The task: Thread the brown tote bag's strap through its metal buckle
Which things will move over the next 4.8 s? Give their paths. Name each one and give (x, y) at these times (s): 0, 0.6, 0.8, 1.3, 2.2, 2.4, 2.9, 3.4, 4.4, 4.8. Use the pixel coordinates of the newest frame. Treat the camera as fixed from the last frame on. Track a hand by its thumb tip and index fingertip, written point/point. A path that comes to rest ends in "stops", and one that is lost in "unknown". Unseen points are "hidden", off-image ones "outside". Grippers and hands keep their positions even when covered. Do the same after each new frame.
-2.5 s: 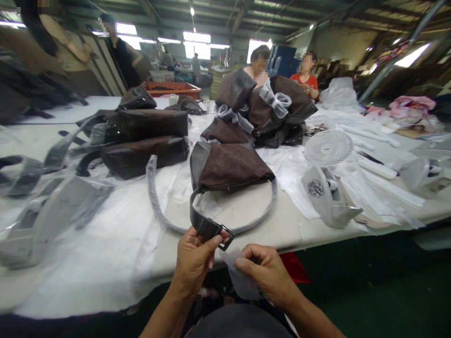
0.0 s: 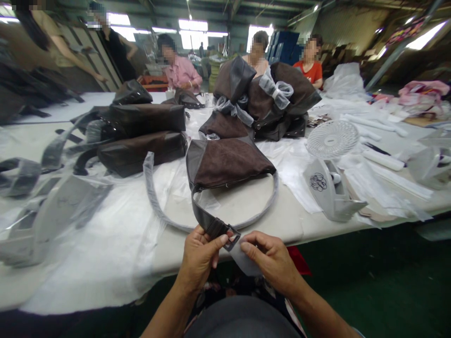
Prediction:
brown tote bag with buckled strap: (228, 166) (227, 167) (227, 167) (228, 170) (227, 172) stops
small translucent plastic wrap: (245, 260) (249, 270) (250, 269) (252, 275) (246, 277) (246, 280) (244, 282) (241, 286) (237, 276) (245, 271)
left hand: (229, 234)/(223, 229) (230, 238)/(226, 234) (232, 241)/(226, 233) (231, 246)/(231, 242) (226, 244)/(231, 242) (227, 245)/(232, 242) (228, 248)/(233, 252) (230, 252)/(237, 253) (235, 262)/(235, 250) (236, 260)/(234, 253)
right hand: (243, 244)/(239, 246) (247, 242)/(241, 250) (246, 241)/(241, 249) (240, 241)/(238, 250) (243, 251)/(233, 243) (244, 254)/(232, 250) (245, 264)/(236, 265) (245, 274)/(237, 276) (245, 271)/(239, 274) (250, 272)/(243, 250)

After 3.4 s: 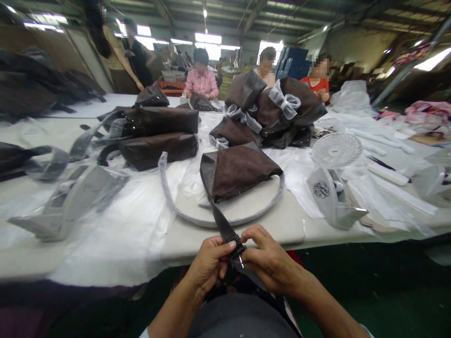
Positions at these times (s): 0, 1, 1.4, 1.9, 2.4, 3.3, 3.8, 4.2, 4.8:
small translucent plastic wrap: (246, 271) (243, 264) (249, 261) (253, 264) (258, 269) (261, 286) (258, 280) (249, 274) (261, 264)
left hand: (237, 241)/(242, 245) (241, 251)/(240, 242) (242, 249)/(240, 244) (243, 253)/(243, 246) (245, 249)/(244, 248) (246, 251)/(241, 247) (245, 252)/(240, 248) (241, 251)/(244, 256) (251, 246)/(247, 245)
right hand: (250, 262)/(243, 262) (250, 260)/(244, 262) (254, 262)/(249, 241) (259, 267)/(245, 241) (259, 273)/(250, 267) (255, 262)/(246, 265) (252, 253)/(252, 261) (251, 250)/(247, 250) (265, 250)/(264, 244)

